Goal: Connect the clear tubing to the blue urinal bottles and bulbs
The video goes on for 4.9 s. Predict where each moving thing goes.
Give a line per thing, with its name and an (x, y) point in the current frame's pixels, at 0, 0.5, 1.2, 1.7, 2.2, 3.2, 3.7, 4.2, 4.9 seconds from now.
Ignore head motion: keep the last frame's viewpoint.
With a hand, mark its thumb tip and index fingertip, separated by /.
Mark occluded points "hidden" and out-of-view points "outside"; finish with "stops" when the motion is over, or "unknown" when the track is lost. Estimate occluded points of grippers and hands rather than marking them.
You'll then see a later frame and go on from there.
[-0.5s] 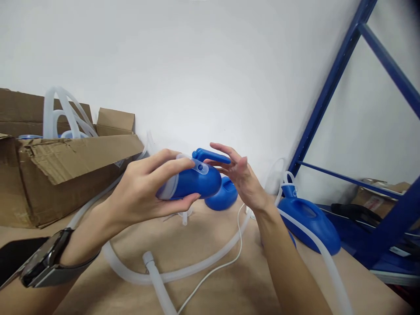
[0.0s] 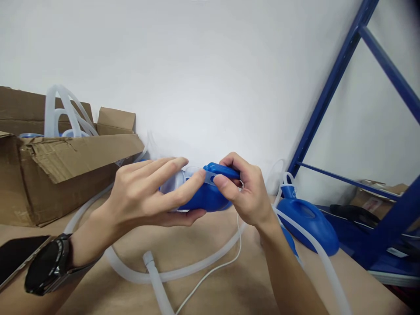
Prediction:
blue urinal bulb with handle: (203, 192) (196, 194) (200, 193) (217, 195) (212, 194) (173, 227) (176, 231) stops
blue urinal bottle: hidden (145, 182) (145, 182) (145, 182) (145, 182) (145, 182) (162, 196) stops
clear corrugated tube with cap: (314, 239) (314, 239) (314, 239) (314, 239) (314, 239) (314, 238) (313, 236) (302, 233) (301, 232)
left hand: (195, 210)/(200, 172) (196, 172)/(194, 171) (196, 177)/(197, 171) (203, 185)/(202, 178) (204, 211)/(209, 170) (178, 210)/(176, 198) (178, 188)/(174, 173) (178, 198)/(174, 180) (179, 198)/(174, 181)
right hand: (210, 177)/(221, 178) (199, 176)/(218, 186) (208, 180)/(217, 187) (211, 194)/(214, 184) (208, 170)/(213, 166) (197, 193)/(200, 183) (205, 176)/(199, 164) (208, 175)/(196, 164) (185, 187)/(190, 166)

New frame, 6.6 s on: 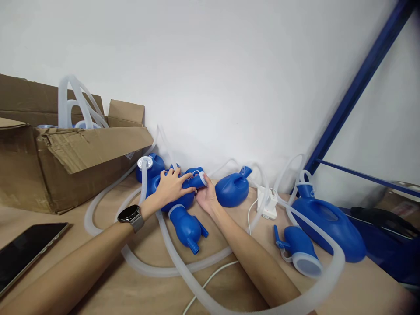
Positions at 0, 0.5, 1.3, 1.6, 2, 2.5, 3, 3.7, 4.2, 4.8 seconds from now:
blue urinal bulb with handle: (186, 227) (186, 227) (186, 227) (186, 227) (186, 227) (186, 227) (186, 227) (186, 227) (186, 227) (180, 235)
clear corrugated tube with cap: (325, 237) (323, 236) (335, 239) (341, 242) (340, 241) (337, 241) (333, 240) (335, 241) (338, 242) (365, 262)
left hand: (195, 188)/(191, 174) (196, 188)/(190, 172) (200, 190)/(203, 178) (200, 191)/(202, 178) (201, 193)/(195, 166) (199, 193)/(193, 178) (199, 193)/(192, 179) (200, 196)/(193, 183) (199, 196)/(194, 181) (188, 184)/(177, 173)
right hand: (203, 173)/(196, 174) (203, 174)/(202, 171) (207, 176)/(197, 173) (207, 177)/(198, 174) (206, 179)/(200, 176) (204, 177)/(199, 175) (207, 176)/(199, 176) (207, 177)/(199, 178) (207, 177)/(201, 178) (180, 252)/(184, 208)

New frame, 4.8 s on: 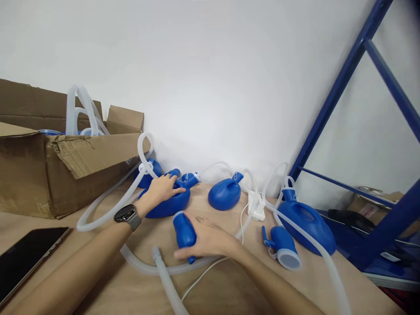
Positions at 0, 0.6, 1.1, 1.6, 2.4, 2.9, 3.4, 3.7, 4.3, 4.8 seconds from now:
blue urinal bulb with handle: (184, 232) (209, 194) (181, 158) (184, 157) (189, 167) (200, 173) (194, 176) (196, 174) (199, 180) (197, 177)
clear corrugated tube with cap: (312, 238) (312, 238) (312, 238) (326, 246) (311, 274) (309, 276) (308, 268) (310, 272) (336, 257) (327, 267)
left hand: (186, 188)/(175, 178) (206, 194)/(207, 175) (181, 155)/(170, 149) (184, 156)/(174, 147) (189, 169)/(175, 156) (192, 189)/(184, 161) (199, 166)/(182, 162) (200, 172)/(183, 161) (202, 181)/(185, 166) (203, 170)/(188, 161)
right hand: (180, 251)/(182, 211) (220, 203)/(211, 179) (166, 298)/(162, 265) (205, 209)/(194, 186) (230, 176)/(220, 181) (241, 171)/(241, 195) (224, 191)/(215, 175) (223, 182)/(213, 177) (239, 203)/(224, 167) (225, 199)/(220, 204)

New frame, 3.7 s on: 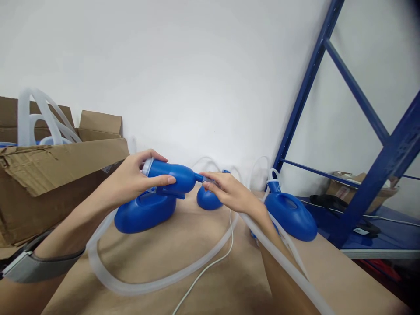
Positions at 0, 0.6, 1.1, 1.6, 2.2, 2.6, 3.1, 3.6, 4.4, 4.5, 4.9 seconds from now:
blue urinal bulb with handle: (172, 178) (172, 183) (169, 181) (177, 184) (176, 182) (150, 162) (157, 168) (157, 167) (154, 163) (159, 160) (187, 155)
clear corrugated tube with cap: (285, 264) (307, 244) (300, 256) (293, 257) (281, 247) (283, 186) (295, 199) (298, 199) (287, 194) (293, 196) (309, 218)
left hand: (176, 174)/(162, 165) (177, 184)/(162, 170) (177, 172)/(164, 164) (184, 182)/(165, 172) (182, 176)/(167, 169) (146, 141)/(136, 147) (155, 147)/(145, 150) (156, 149)/(146, 152) (138, 139)/(129, 126) (111, 135)/(128, 133) (177, 180)/(175, 200)
right hand: (203, 182)/(194, 178) (218, 203)/(204, 167) (203, 200)/(201, 205) (214, 194)/(200, 177) (215, 187)/(210, 150) (204, 185)/(183, 174) (204, 179)/(189, 186) (195, 179)/(189, 187) (206, 166)/(199, 162) (209, 163)/(204, 159) (232, 153)/(230, 146)

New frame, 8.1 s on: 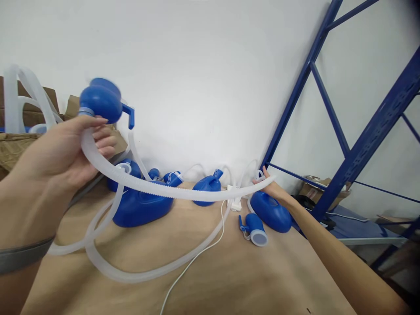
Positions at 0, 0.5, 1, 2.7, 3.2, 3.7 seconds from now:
blue urinal bulb with handle: (102, 101) (157, 170) (161, 170) hidden (147, 138) (167, 157)
blue urinal bottle: (144, 205) (144, 205) (147, 205) hidden (157, 178) (157, 192)
clear corrugated tube with cap: (207, 196) (243, 208) (224, 206) hidden (228, 203) (233, 205)
blue urinal bottle: (207, 190) (207, 190) (207, 190) (207, 190) (202, 192) (218, 197)
left hand: (110, 129)/(95, 135) (153, 177)/(148, 166) (161, 187)/(153, 165) unknown

